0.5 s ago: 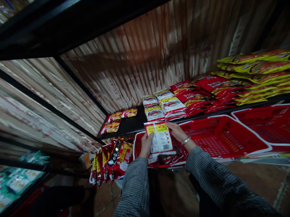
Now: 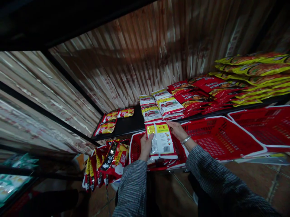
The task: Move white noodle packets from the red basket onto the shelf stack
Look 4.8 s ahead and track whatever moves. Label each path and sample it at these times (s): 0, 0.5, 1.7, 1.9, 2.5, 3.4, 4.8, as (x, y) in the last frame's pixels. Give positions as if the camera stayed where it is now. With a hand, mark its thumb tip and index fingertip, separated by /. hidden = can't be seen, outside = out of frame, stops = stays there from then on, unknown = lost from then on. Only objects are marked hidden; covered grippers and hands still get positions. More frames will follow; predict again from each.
white noodle packet with yellow and red bands: (160, 139) (158, 132) (154, 129) (155, 131) (151, 142) (148, 141) (165, 137)
left hand: (154, 133)/(153, 132) (150, 132)/(151, 133) (150, 137)/(149, 134) (147, 136)/(149, 134) (135, 131)/(137, 132) (136, 132)/(134, 132) (163, 152)/(162, 145)
right hand: (165, 122)/(164, 124) (163, 127)/(161, 127) (161, 130)/(160, 129) (161, 130)/(160, 130) (157, 142)/(155, 140) (158, 145)/(154, 142) (170, 123)/(170, 124)

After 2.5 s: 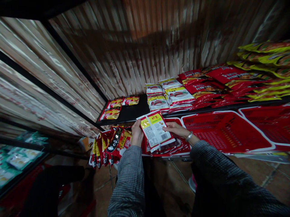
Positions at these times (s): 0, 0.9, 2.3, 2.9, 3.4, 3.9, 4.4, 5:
white noodle packet with yellow and red bands: (156, 130) (153, 129) (170, 126) (172, 127) (172, 127) (167, 126) (164, 129) (164, 127)
left hand: (141, 118)/(142, 119) (141, 119)/(139, 119) (168, 139)/(166, 133) (166, 141)/(165, 133) (166, 139)/(163, 130) (175, 138)/(166, 124) (159, 130)/(157, 126) (165, 132)/(158, 125)
right hand: (163, 130)/(160, 128) (163, 133)/(159, 130) (177, 113)/(177, 114) (179, 112)/(179, 114) (179, 112)/(178, 114) (170, 116)/(170, 116) (169, 117)/(169, 114) (169, 120)/(167, 120)

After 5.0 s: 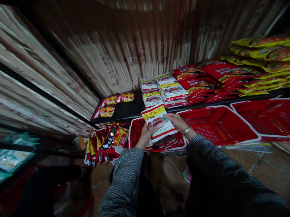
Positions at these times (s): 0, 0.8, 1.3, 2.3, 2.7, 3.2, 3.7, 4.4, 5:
white noodle packet with yellow and red bands: (159, 123) (155, 116) (154, 115) (154, 124) (160, 131) (161, 135) (167, 145) (163, 141) (156, 136)
left hand: (159, 128)/(152, 122) (158, 129)/(146, 116) (156, 128)/(152, 122) (147, 118)/(147, 119) (150, 120)/(151, 120) (153, 120)/(155, 123) (169, 134)/(166, 132) (163, 133)/(161, 129) (153, 127)/(151, 124)
right hand: (163, 116)/(162, 116) (165, 124)/(161, 118) (163, 125)/(160, 119) (162, 122)/(159, 120) (163, 115)/(161, 116) (164, 116)/(164, 117) (160, 123)/(159, 126) (162, 123)/(164, 125) (164, 116)/(164, 118)

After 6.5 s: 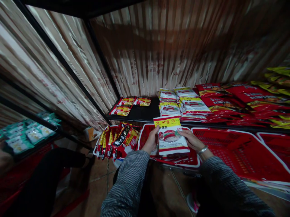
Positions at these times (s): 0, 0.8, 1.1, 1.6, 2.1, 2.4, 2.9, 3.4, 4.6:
white noodle packet with yellow and red bands: (171, 136) (168, 127) (169, 126) (169, 124) (168, 120) (169, 119) stops
left hand: (161, 126)/(164, 128) (164, 129)/(163, 127) (165, 130)/(163, 128) (164, 126)/(163, 125) (164, 123)/(164, 123) (165, 122)/(165, 123) stops
right hand: (176, 132)/(174, 132) (177, 131)/(174, 131) (177, 131)/(174, 129) (177, 130)/(174, 127) (180, 130)/(178, 130) (181, 130)/(178, 132) (173, 133)/(171, 134) (169, 136)/(168, 133) (168, 135)/(167, 132)

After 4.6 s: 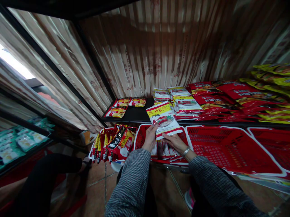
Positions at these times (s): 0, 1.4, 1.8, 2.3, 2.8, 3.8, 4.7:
white noodle packet with yellow and red bands: (164, 120) (161, 120) (166, 127) (166, 132) (166, 135) (169, 142) (174, 157)
left hand: (160, 125)/(159, 123) (157, 124)/(157, 123) (161, 130)/(160, 128) (157, 126)/(158, 126) (162, 129)/(162, 128) (166, 135)/(166, 133) (175, 151)/(174, 149)
right hand: (162, 136)/(162, 133) (179, 122)/(172, 126) (174, 128)/(171, 127) (172, 131)/(169, 129) (173, 129)/(170, 128) (177, 125)/(174, 126) (169, 132)/(169, 136)

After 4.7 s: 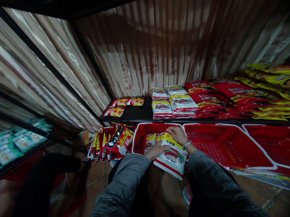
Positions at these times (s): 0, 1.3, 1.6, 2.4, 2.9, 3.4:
white noodle packet with yellow and red bands: (172, 154) (161, 132) (161, 130) (158, 122) (160, 111) (163, 108)
left hand: (172, 148)/(171, 147) (156, 127)/(156, 127) (155, 125)/(156, 125) (154, 125)/(153, 122) (157, 113)/(155, 112) (155, 109)/(152, 108)
right hand: (167, 130)/(167, 134) (168, 127)/(166, 129) (167, 129)/(166, 128) (169, 125)/(168, 125) (169, 118)/(169, 119) (171, 116)/(172, 116)

